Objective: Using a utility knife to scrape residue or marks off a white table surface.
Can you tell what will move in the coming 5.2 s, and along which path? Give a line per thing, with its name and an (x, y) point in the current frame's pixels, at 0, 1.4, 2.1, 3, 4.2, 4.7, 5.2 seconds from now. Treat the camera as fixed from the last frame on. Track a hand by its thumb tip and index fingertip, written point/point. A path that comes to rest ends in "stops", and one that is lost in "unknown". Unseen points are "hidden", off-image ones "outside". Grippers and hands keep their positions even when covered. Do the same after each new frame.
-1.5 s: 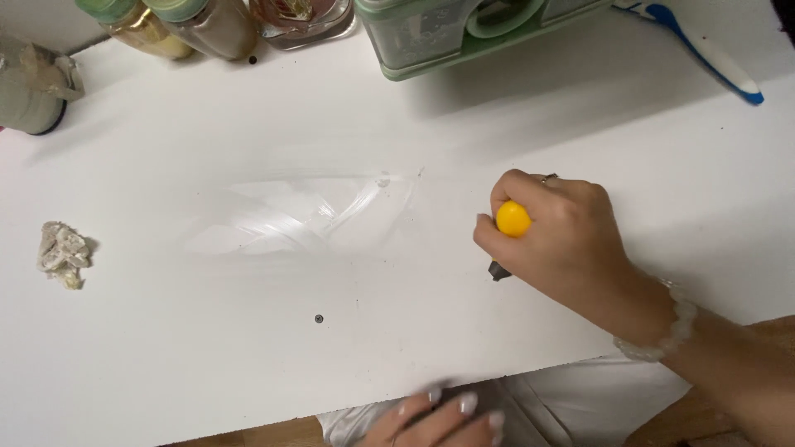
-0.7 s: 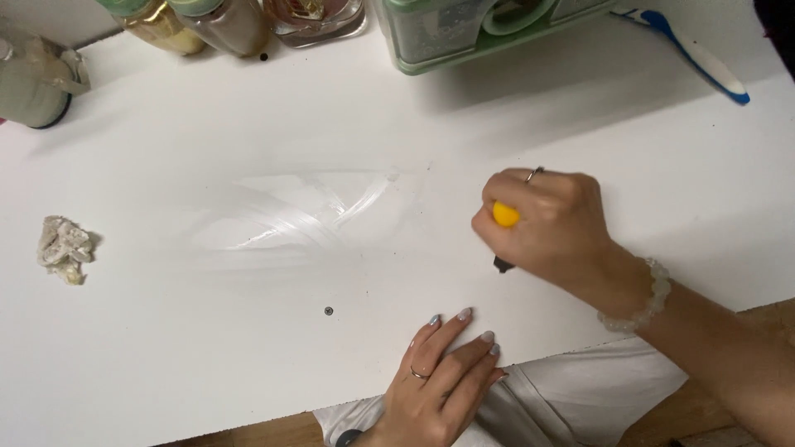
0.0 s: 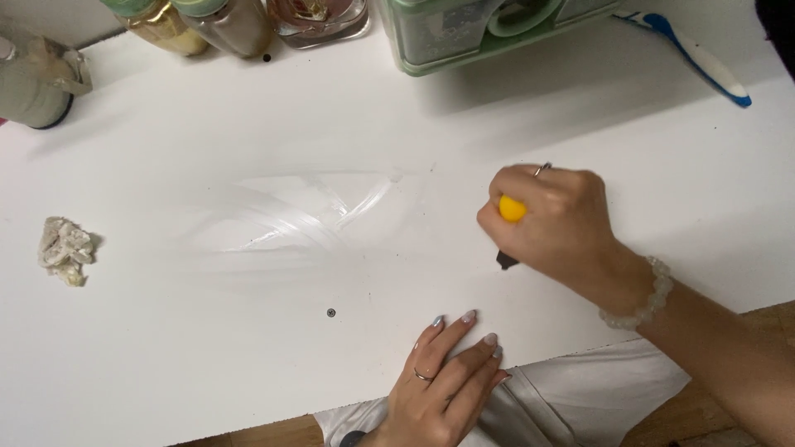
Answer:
yellow-handled scraper knife: (511, 220) (513, 219) (504, 243) (506, 230) (526, 200) (513, 227) (523, 204)
right hand: (510, 196)/(514, 218) (517, 195)/(519, 213) (510, 197)/(510, 218) (512, 204)/(514, 220) (520, 184)/(523, 197) (520, 195)/(521, 211) (518, 193)/(520, 208)

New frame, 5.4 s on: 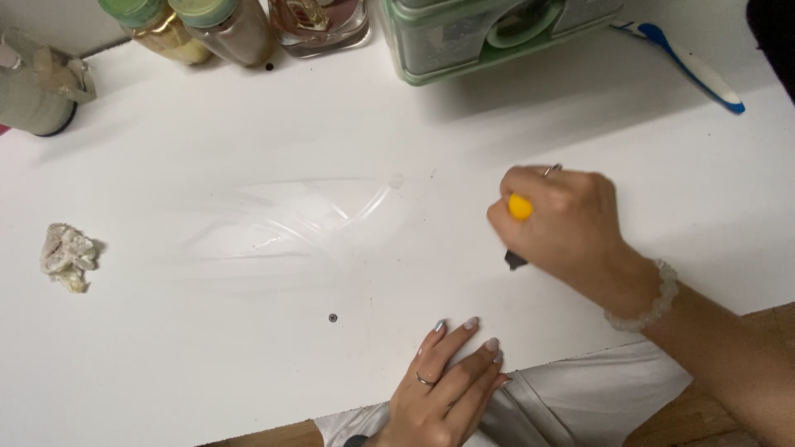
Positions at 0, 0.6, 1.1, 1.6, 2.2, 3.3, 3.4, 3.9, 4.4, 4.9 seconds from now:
yellow-handled scraper knife: (519, 217) (721, 220) (763, 263) (755, 251) (652, 209) (699, 81) (690, 78) (644, 93) (463, 199) (420, 205)
left hand: (507, 371)/(498, 367) (536, 390)/(497, 309) (576, 368)/(545, 321) (639, 364)/(563, 240) (612, 349)/(585, 365) (614, 346)/(582, 291) (634, 355)/(570, 246) (476, 422)/(480, 367) (467, 383)/(381, 276) (430, 430)/(358, 322)
right hand: (514, 202)/(517, 220) (715, 167)/(718, 179) (784, 237)/(780, 243) (754, 240)/(779, 241) (618, 209)/(644, 181) (692, 52)/(722, 51) (686, 50)/(713, 47) (628, 86)/(657, 61) (447, 209)/(445, 175) (403, 219)/(393, 188)

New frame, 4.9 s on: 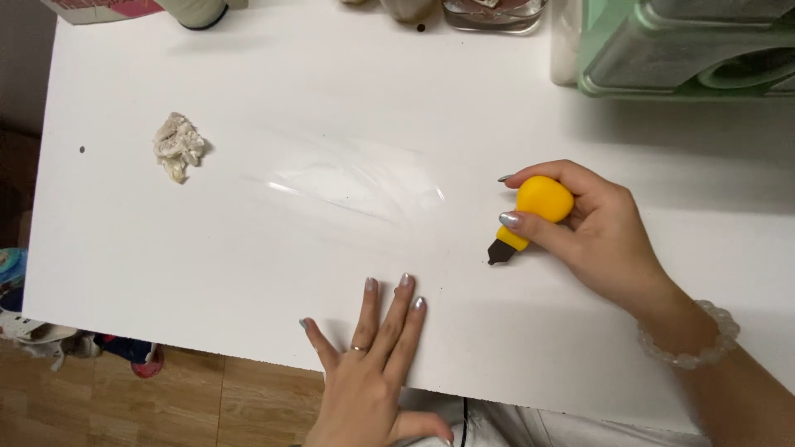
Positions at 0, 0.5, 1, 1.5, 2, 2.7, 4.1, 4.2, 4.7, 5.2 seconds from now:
yellow-handled scraper knife: (532, 215) (517, 238) (514, 236) (494, 257) (443, 286) (438, 299) (431, 323) (439, 307) (426, 328) (431, 309)
left hand: (458, 432)/(424, 304) (438, 421)/(403, 299) outside/(429, 340) outside/(439, 375) (426, 411)/(410, 370) (428, 395)/(408, 371) (423, 398)/(401, 373) (425, 397)/(401, 372) (422, 398)/(398, 372) (421, 399)/(397, 364)
right hand: (508, 221)/(509, 188) (494, 246)/(492, 214) (492, 245)/(492, 213) (471, 262)/(475, 240) (422, 269)/(442, 274) (427, 277)/(436, 293) (423, 288)/(433, 307) (427, 278)/(438, 297) (416, 289)/(425, 308) (417, 285)/(426, 303)

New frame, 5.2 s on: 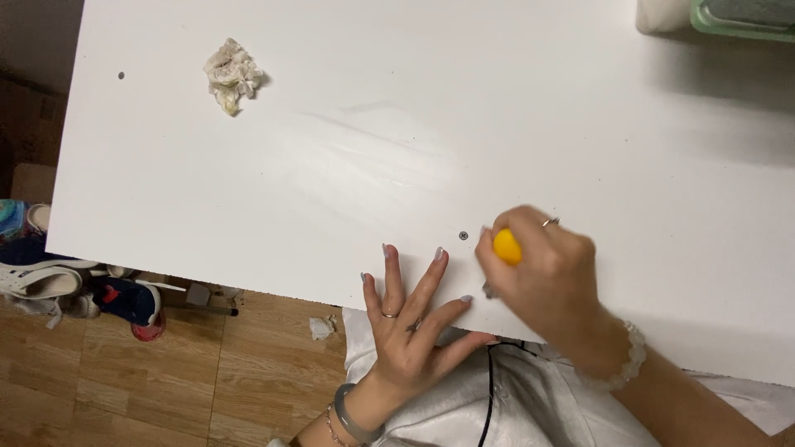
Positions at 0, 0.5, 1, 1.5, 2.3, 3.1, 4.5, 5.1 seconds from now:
yellow-handled scraper knife: (504, 253) (497, 250) (493, 259) (501, 245) (502, 248) (496, 263) (531, 270) (618, 300)
left hand: (493, 340)/(463, 309) (492, 338)/(458, 299) (491, 338)/(458, 295) (490, 338)/(457, 298) (490, 338)/(453, 299) (491, 340)/(453, 298) (483, 334)/(445, 296) (402, 343)/(364, 291)
right hand: (489, 230)/(500, 247) (491, 217)/(504, 234) (495, 223)/(501, 248) (489, 221)/(499, 239) (491, 225)/(498, 245) (494, 231)/(503, 252) (528, 238)/(537, 254) (617, 273)/(614, 274)

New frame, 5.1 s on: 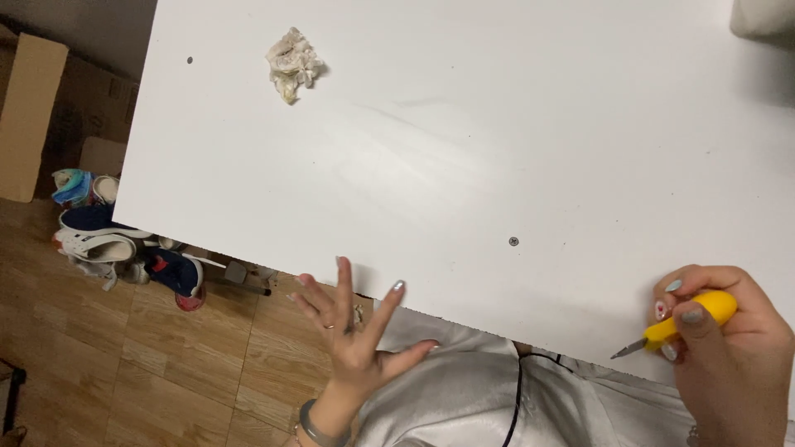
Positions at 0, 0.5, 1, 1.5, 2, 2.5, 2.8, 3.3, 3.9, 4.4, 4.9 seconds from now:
yellow-handled scraper knife: (679, 324) (505, 295) (403, 239) (388, 246) (384, 251) (379, 256) (380, 258) (382, 258) (387, 253) (378, 257) (380, 252)
left hand: (438, 342)/(404, 287) (440, 322)/(415, 282) (438, 316)/(369, 272) (439, 314)/(370, 270) (438, 316)/(362, 263) stops
right hand: (682, 295)/(676, 296) (473, 286)/(494, 291) (399, 222)/(414, 232) (386, 234)/(405, 245) (381, 237)/(400, 247) (374, 242)/(395, 252) (377, 241)/(396, 252) (380, 242)/(399, 254) (389, 238)/(406, 250) (379, 240)/(398, 253) (382, 240)/(399, 251)

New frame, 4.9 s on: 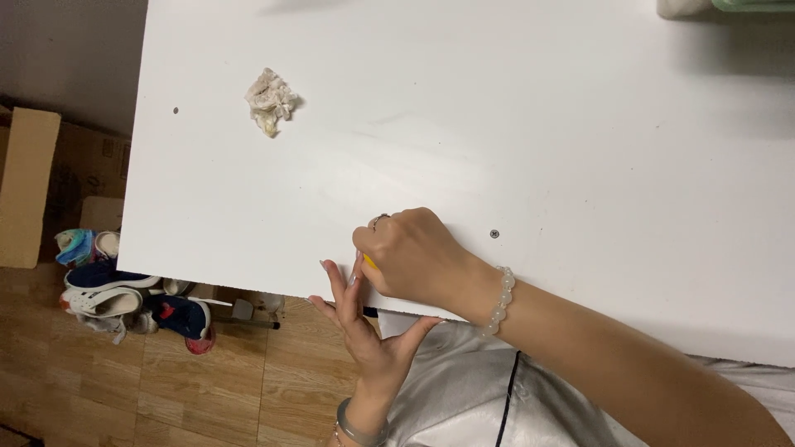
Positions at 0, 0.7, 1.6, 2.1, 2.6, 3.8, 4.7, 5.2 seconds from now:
yellow-handled scraper knife: (371, 263) (386, 247) (384, 258) (388, 254) (388, 257) (385, 264) (396, 261) (400, 259)
right hand: (372, 252)/(388, 259) (391, 243)/(404, 245) (387, 245)/(400, 253) (395, 242)/(408, 254) (399, 243)/(410, 252) (386, 247)/(402, 261) (393, 245)/(393, 252) (395, 244)/(396, 249)

